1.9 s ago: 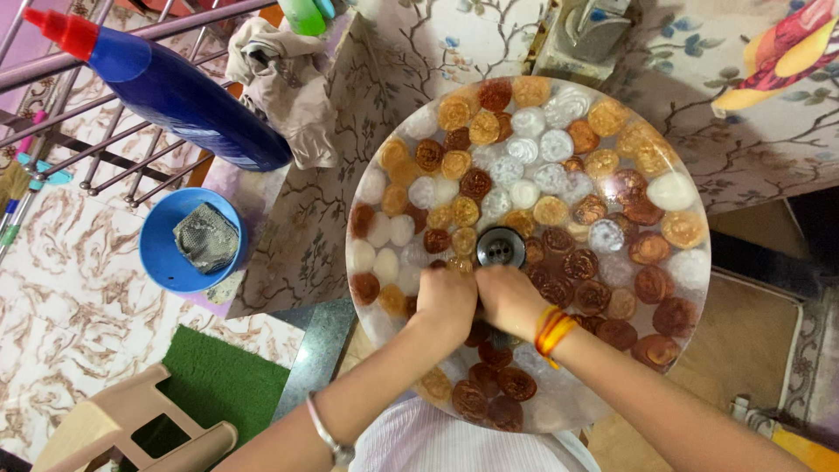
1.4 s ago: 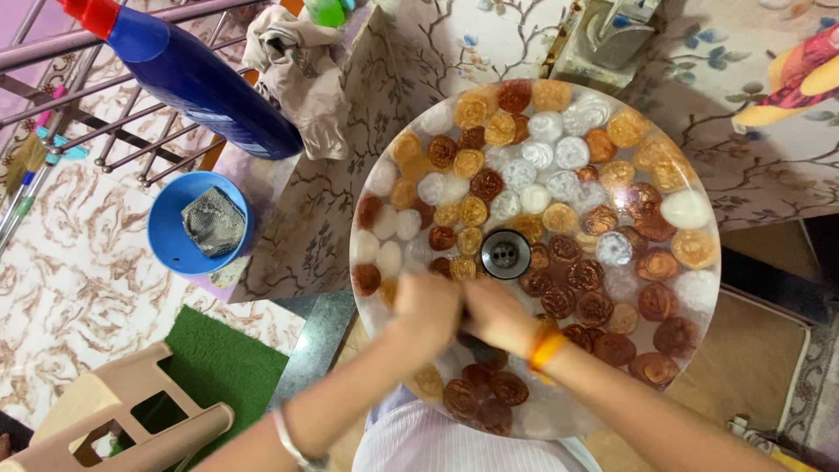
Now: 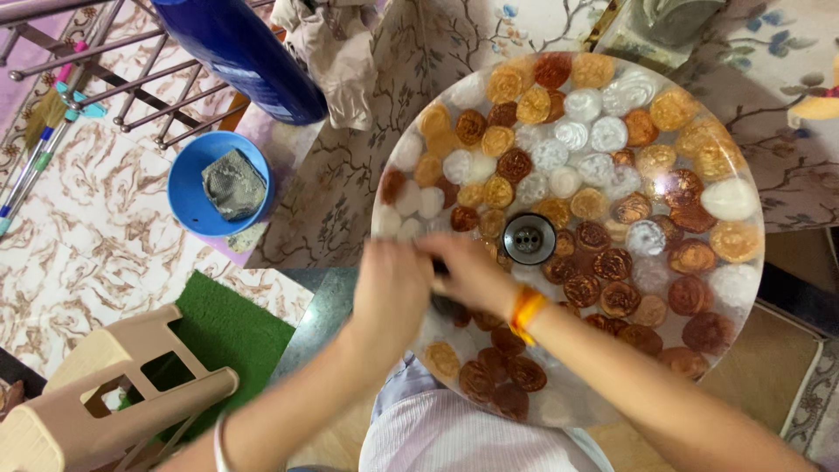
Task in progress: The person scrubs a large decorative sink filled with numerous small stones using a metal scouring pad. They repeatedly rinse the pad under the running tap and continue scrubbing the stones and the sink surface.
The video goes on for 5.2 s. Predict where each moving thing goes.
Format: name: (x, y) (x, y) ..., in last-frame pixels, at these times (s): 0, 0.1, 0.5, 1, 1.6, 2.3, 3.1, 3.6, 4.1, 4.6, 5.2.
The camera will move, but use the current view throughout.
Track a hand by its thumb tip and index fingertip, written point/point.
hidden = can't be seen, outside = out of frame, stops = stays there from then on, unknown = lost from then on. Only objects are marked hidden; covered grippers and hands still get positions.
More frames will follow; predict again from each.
steel wool scouring pad: (443, 291) (442, 300) (449, 282) (468, 222) (510, 164) (512, 207) (537, 79) (628, 141) (611, 257) (583, 290) (619, 299)
left hand: (401, 281)/(398, 269) (402, 310)/(401, 299) (412, 280)/(409, 269) (442, 245)/(446, 237) (477, 184)/(481, 182) (488, 205)/(490, 203) (498, 113)/(498, 109) (574, 168)/(576, 156) (574, 251)/(576, 250) (548, 285)/(548, 286) (578, 288)/(574, 292)
right hand: (422, 273)/(413, 241) (428, 298)/(415, 268) (431, 271)/(418, 245) (458, 231)/(449, 220) (503, 177)/(496, 163) (522, 180)/(514, 176) (536, 112)/(519, 81) (608, 159)/(606, 131) (619, 261)/(613, 253) (592, 300)/(593, 290) (599, 319)/(607, 292)

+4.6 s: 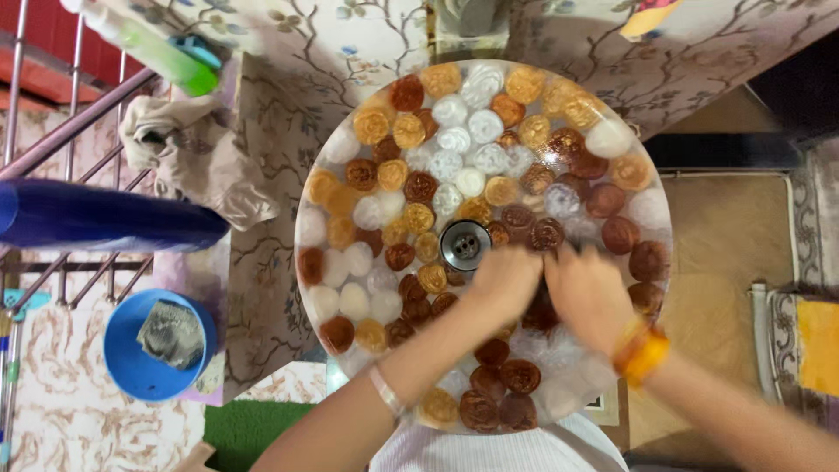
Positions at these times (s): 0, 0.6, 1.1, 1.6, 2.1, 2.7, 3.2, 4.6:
steel wool scouring pad: (551, 269) (585, 263) (486, 208) (493, 153) (500, 137) (505, 148) (509, 156) (483, 185)
metal tap handle: (469, 10) (469, 10) (469, 10) outside outside (485, 10) (465, 28) (465, 28)
left hand: (518, 277)/(518, 277) (546, 267)/(544, 272) (477, 81)/(437, 80) (510, 1)/(459, 17) (507, 6)/(450, 19) (505, 25)/(466, 19) (475, 114)/(477, 130) (461, 202)/(468, 195)
right hand: (561, 278)/(558, 267) (576, 294)/(571, 264) (486, 224)/(496, 196) (522, 105)/(499, 103) (535, 84)/(497, 95) (531, 95)/(502, 110) (511, 139)/(501, 131) (492, 211)/(492, 208)

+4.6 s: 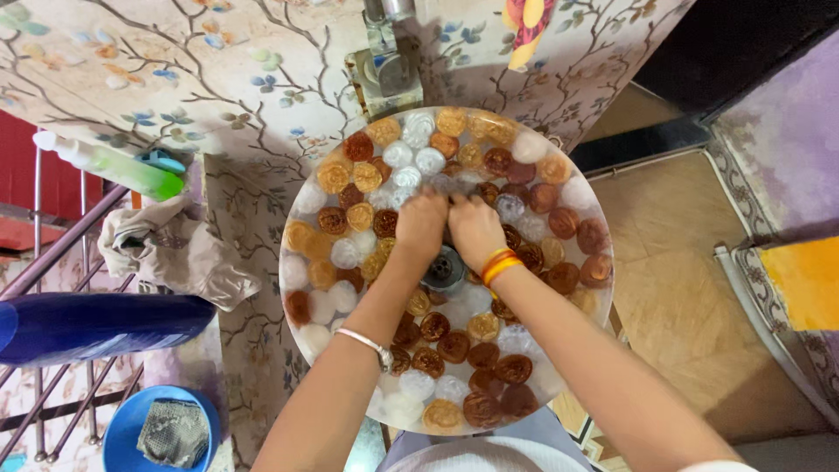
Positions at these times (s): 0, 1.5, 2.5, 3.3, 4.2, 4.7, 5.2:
steel wool scouring pad: (447, 199) (435, 250) (509, 289) (493, 291) (395, 289) (343, 233) (324, 210)
left hand: (432, 219)/(436, 212) (417, 254)/(416, 246) (481, 290)/(478, 278) (469, 296)/(468, 288) (391, 278)/(376, 269) (347, 233)/(335, 217) (342, 193)/(331, 180)
right hand: (460, 220)/(459, 217) (438, 242)/(430, 231) (511, 278)/(501, 270) (494, 288)/(479, 279) (396, 275)/(385, 255) (353, 237)/(350, 219) (353, 205)/(346, 187)

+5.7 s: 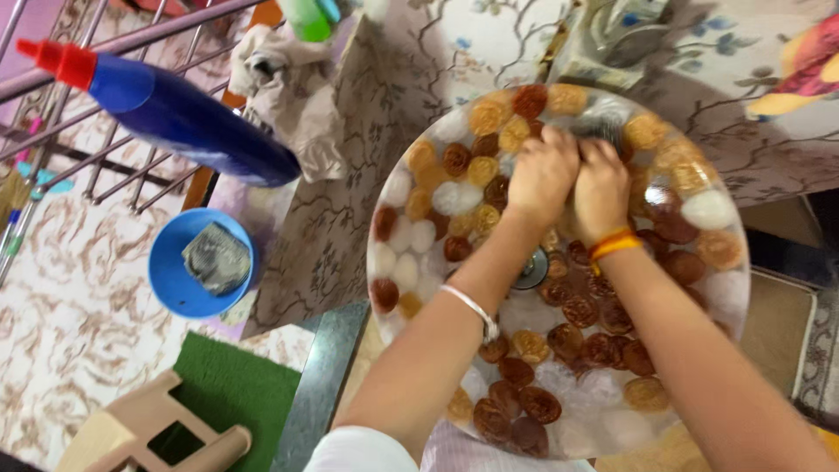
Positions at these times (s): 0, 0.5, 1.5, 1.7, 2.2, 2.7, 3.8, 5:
steel wool scouring pad: (590, 138) (577, 114) (664, 147) (685, 152) (672, 170) (644, 186) (617, 318) (576, 357)
left hand: (542, 158)/(544, 145) (522, 157)/(527, 130) (624, 187)/(626, 159) (644, 192)/(644, 171) (627, 207)/(629, 197) (595, 223)/(596, 219) (585, 333)/(585, 332) (541, 373)/(538, 366)
right hand: (564, 169)/(562, 153) (559, 158)/(550, 156) (671, 197)/(656, 191) (681, 207)/(666, 185) (661, 224)/(648, 208) (623, 241)/(618, 235) (609, 348)/(608, 335) (562, 393)/(553, 360)

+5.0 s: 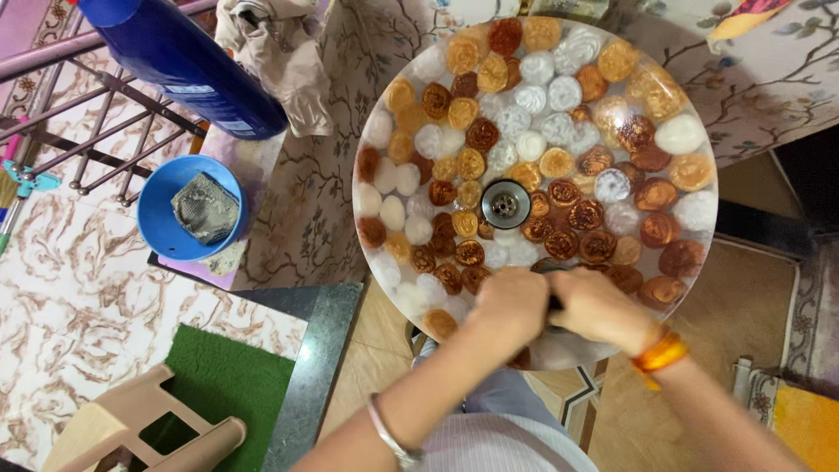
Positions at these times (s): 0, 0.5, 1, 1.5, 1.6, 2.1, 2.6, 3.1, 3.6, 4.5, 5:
steel wool scouring pad: (554, 283) (563, 279) (545, 293) (510, 295) (537, 297) (522, 300) (413, 284) (378, 233) (366, 197) (400, 239) (389, 216)
left hand: (520, 300)/(518, 296) (532, 299)/(530, 291) (508, 307)/(507, 302) (482, 293)/(481, 291) (504, 306)/(504, 305) (486, 313)/(487, 309) (401, 270)/(409, 254) (343, 267)/(350, 243) (343, 219)/(345, 201) (370, 259)/(374, 242) (362, 223)/(367, 208)
right hand: (541, 319)/(532, 289) (550, 318)/(538, 288) (533, 323)/(517, 296) (500, 319)/(487, 299) (525, 329)/(510, 308) (507, 332)/(495, 312) (425, 294)/(410, 281) (363, 270)/(353, 258) (365, 220)/(350, 211) (411, 258)/(383, 246) (395, 222)/(374, 209)

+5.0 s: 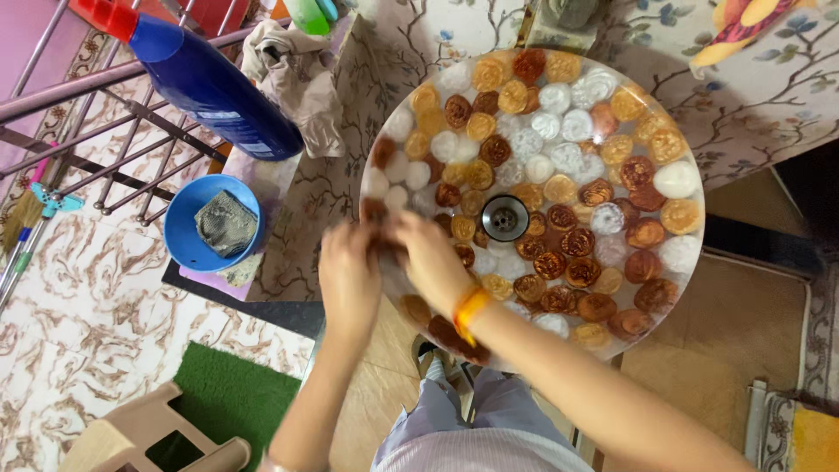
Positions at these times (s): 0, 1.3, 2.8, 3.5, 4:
steel wool scouring pad: (391, 239) (411, 167) (503, 85) (505, 97) (517, 88)
left hand: (365, 244)/(370, 231) (375, 202)/(357, 168) (390, 187)/(360, 187) stops
right hand: (397, 244)/(377, 232) (410, 169)/(401, 150) (419, 73)/(430, 84) (423, 68)/(440, 95) (431, 82)/(443, 90)

